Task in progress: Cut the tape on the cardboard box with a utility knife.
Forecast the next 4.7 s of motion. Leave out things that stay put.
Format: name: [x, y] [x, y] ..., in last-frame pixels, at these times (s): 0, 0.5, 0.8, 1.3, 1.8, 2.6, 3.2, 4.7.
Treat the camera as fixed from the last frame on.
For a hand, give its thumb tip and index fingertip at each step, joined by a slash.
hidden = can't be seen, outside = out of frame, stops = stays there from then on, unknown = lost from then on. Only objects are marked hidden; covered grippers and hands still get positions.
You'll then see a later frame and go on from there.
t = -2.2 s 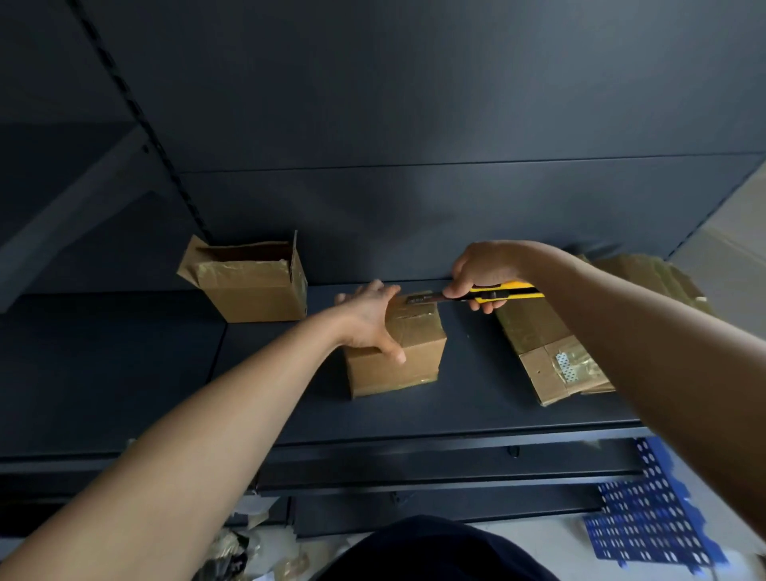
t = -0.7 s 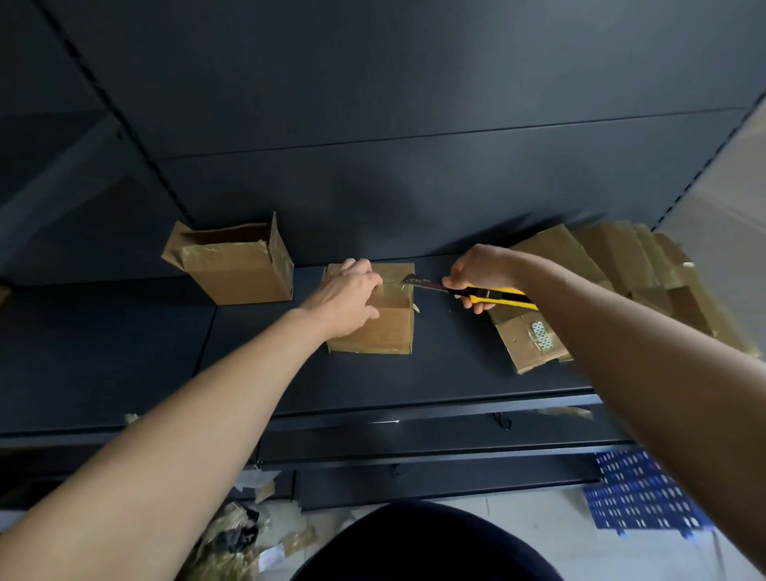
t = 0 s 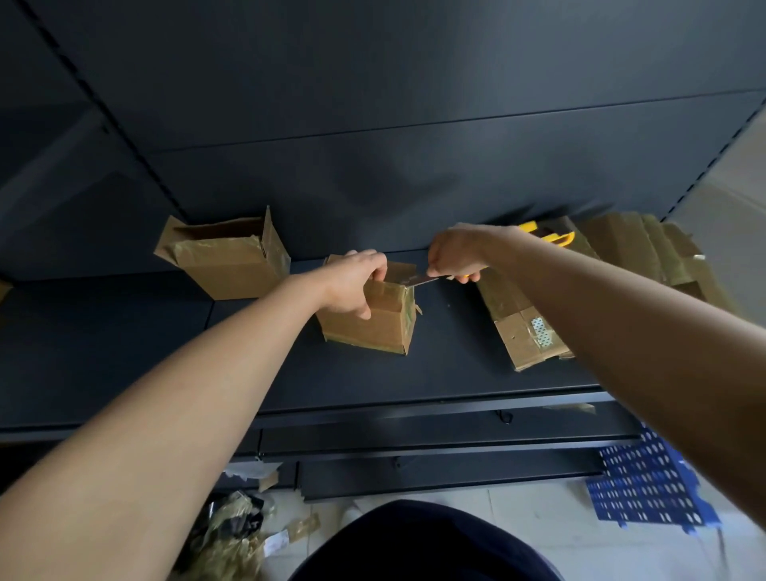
yellow and black utility knife: [509, 246] [514, 293] [508, 315] [497, 319] [462, 349] [425, 338] [433, 322] [461, 245]
small taped cardboard box: [371, 308] [364, 305] [367, 303] [363, 307] [363, 306] [361, 316] [354, 300] [358, 308]
left hand: [370, 314]/[382, 281] [379, 277]/[381, 279] [376, 269]/[379, 273] [378, 307]/[372, 280] [380, 306]/[378, 276] [385, 285]/[357, 273] [339, 309]/[358, 262] [364, 286]/[362, 285]
right hand: [431, 268]/[448, 280] [463, 295]/[474, 307] [436, 283]/[440, 309] [433, 316]/[448, 331] [416, 307]/[425, 323] [387, 280]/[394, 293] [416, 258]/[419, 276] [412, 265]/[429, 276]

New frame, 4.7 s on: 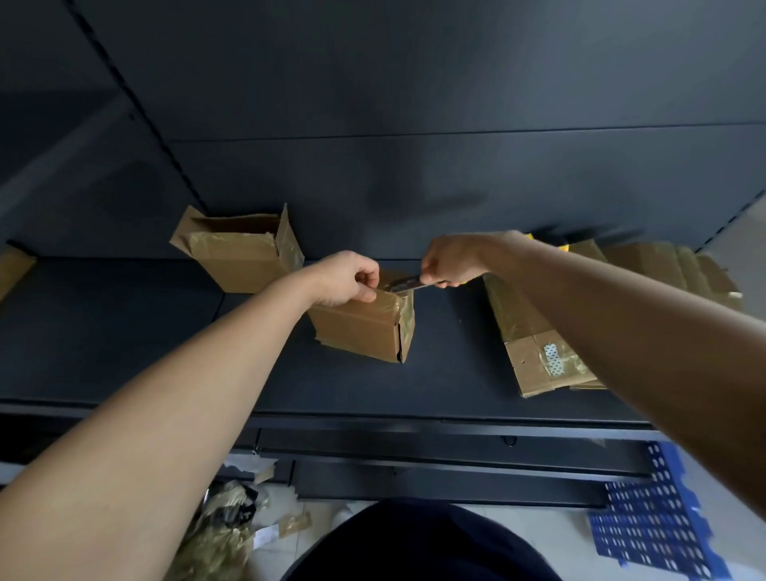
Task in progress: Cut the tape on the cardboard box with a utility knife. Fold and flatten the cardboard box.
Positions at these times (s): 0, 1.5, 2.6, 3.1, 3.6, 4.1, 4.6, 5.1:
yellow and black utility knife: [479, 265] [460, 311] [488, 367] [452, 347] stops
small taped cardboard box: [366, 317] [378, 323] [370, 311] [353, 274] [392, 253] [437, 238] [483, 260] [531, 271]
left hand: [374, 295]/[373, 294] [367, 296]/[383, 273] [335, 267]/[322, 285] [287, 267]/[312, 254] [320, 246]/[334, 256] [359, 226]/[383, 212] [454, 246]/[448, 250] [492, 238]/[473, 240]
right hand: [425, 278]/[443, 291] [438, 311]/[441, 314] [445, 308]/[452, 325] [428, 266]/[435, 288] [438, 213]/[430, 217] [490, 236]/[485, 236] [551, 230]/[535, 247] [597, 275]/[593, 269]

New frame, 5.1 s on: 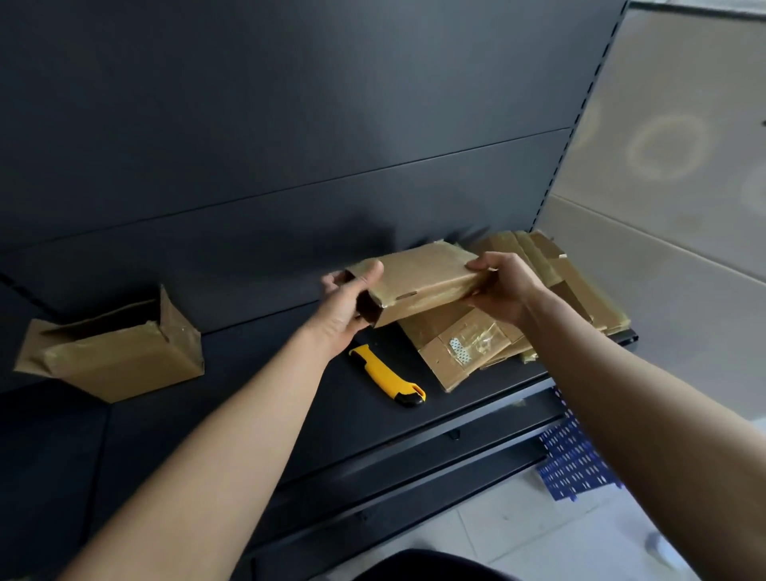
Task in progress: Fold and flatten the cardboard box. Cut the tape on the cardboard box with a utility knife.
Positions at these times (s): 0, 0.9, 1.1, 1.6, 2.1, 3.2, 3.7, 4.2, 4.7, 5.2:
yellow and black utility knife: [382, 373] [382, 373] [382, 373] [377, 380] [338, 333] [336, 288] [334, 294] [349, 302] [431, 275] [351, 382]
small taped cardboard box: [419, 281] [425, 321] stops
small taped cardboard box: [117, 352] [117, 352] [117, 352] [109, 359] [245, 303] [280, 380] [280, 381] [287, 381] [281, 382] [272, 374]
left hand: [377, 265]/[362, 269] [324, 304]/[333, 292] [231, 306]/[227, 288] [182, 334]/[155, 338] [164, 302]/[169, 300] [271, 373]/[237, 335] [277, 403]/[246, 338] [276, 408]/[255, 339] [214, 392]/[260, 325] [282, 355]/[217, 343]
right hand: [465, 272]/[462, 268] [432, 273]/[427, 252] [355, 319]/[351, 308] [364, 359]/[356, 337] [309, 279]/[313, 298] [296, 321]/[292, 328] [298, 322]/[283, 329] [310, 337]/[303, 337] [389, 308]/[381, 313] [318, 349]/[320, 361]

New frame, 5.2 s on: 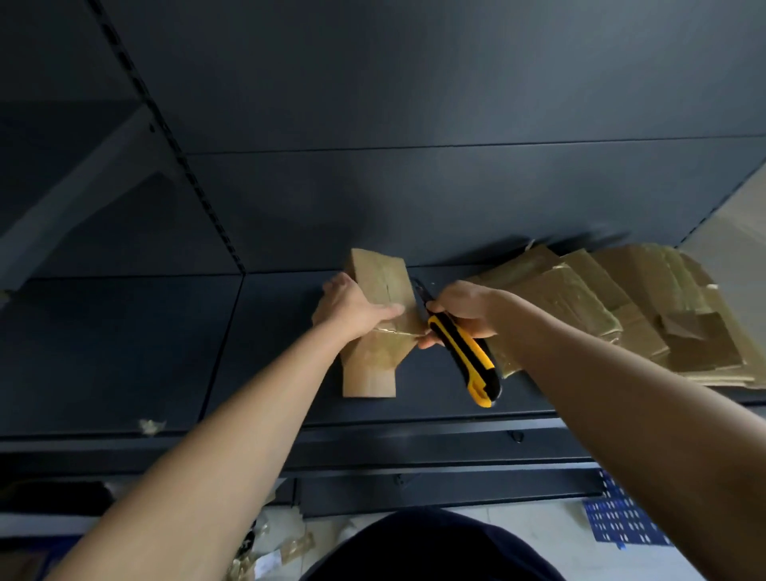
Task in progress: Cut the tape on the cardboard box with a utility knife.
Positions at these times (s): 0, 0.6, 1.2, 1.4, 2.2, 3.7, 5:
yellow and black utility knife: [461, 350] [485, 253] [519, 246] [566, 251] [470, 327] [486, 334] [479, 331]
small taped cardboard box: [379, 321] [389, 318] [379, 314] [365, 312] [379, 310] [381, 307] [407, 312]
left hand: [399, 305]/[340, 279] [390, 346]/[369, 271] [358, 341]/[369, 272] [330, 324]/[356, 267] [386, 323]/[380, 293] [391, 308]/[383, 290] [375, 295]/[386, 301]
right hand: [431, 310]/[428, 322] [439, 275]/[419, 287] [471, 272]/[445, 273] [506, 266]/[486, 262] [428, 279]/[421, 284] [432, 311]/[443, 323] [413, 288]/[425, 296]

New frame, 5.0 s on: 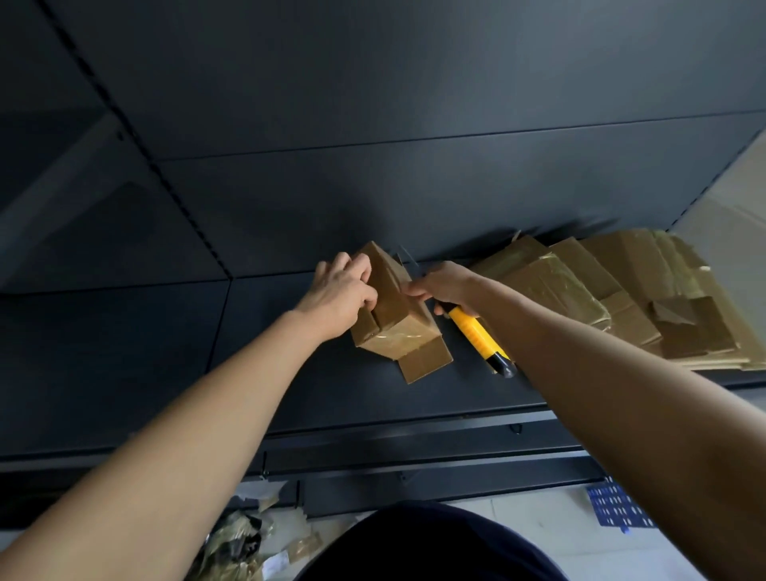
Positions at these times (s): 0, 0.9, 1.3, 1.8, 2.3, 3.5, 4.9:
yellow and black utility knife: [469, 327] [476, 308] [502, 265] [481, 295] [496, 309] [460, 360] [452, 353]
small taped cardboard box: [395, 311] [356, 310] [357, 327] [367, 325] [350, 305] [349, 330] [379, 270]
left hand: [361, 296]/[372, 301] [348, 321]/[340, 275] [359, 323]/[347, 305] [361, 313]/[352, 314] [336, 277]/[330, 291] [314, 294]/[316, 296] [331, 238]/[285, 192]
right hand: [399, 287]/[413, 293] [415, 260]/[422, 281] [426, 288]/[427, 296] [415, 310]/[435, 320] [434, 275]/[449, 298] [410, 318]/[429, 319] [424, 238]/[429, 246]

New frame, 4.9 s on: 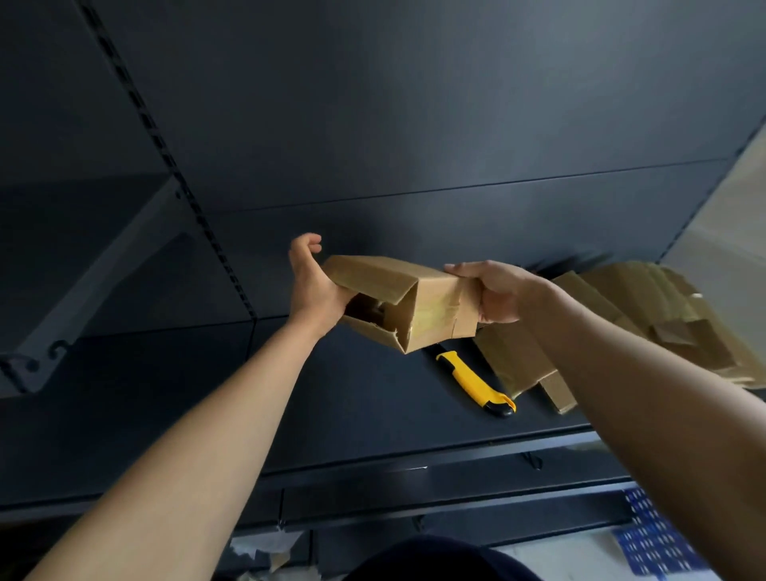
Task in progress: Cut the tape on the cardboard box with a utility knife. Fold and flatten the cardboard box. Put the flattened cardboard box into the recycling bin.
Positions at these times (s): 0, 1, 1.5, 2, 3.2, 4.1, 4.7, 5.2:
small taped cardboard box: [527, 347] [527, 347] [527, 347] [527, 347] [544, 304] [445, 338] [360, 397] [359, 389]
small taped cardboard box: [403, 303] [476, 295] [532, 252] [546, 250] [543, 341] [433, 324] [361, 385] [354, 376]
left hand: [361, 275]/[321, 237] [416, 268]/[435, 278] [472, 293]/[474, 287] [501, 299]/[502, 292] [516, 336]/[484, 334] [397, 326]/[372, 314] [345, 398]/[297, 365] [409, 337]/[392, 309]
right hand: [442, 273]/[446, 281] [527, 283]/[519, 280] [571, 268]/[566, 246] [585, 271]/[581, 250] [540, 305]/[549, 294] [453, 310]/[459, 308] [388, 380]/[408, 353] [510, 323]/[521, 314]

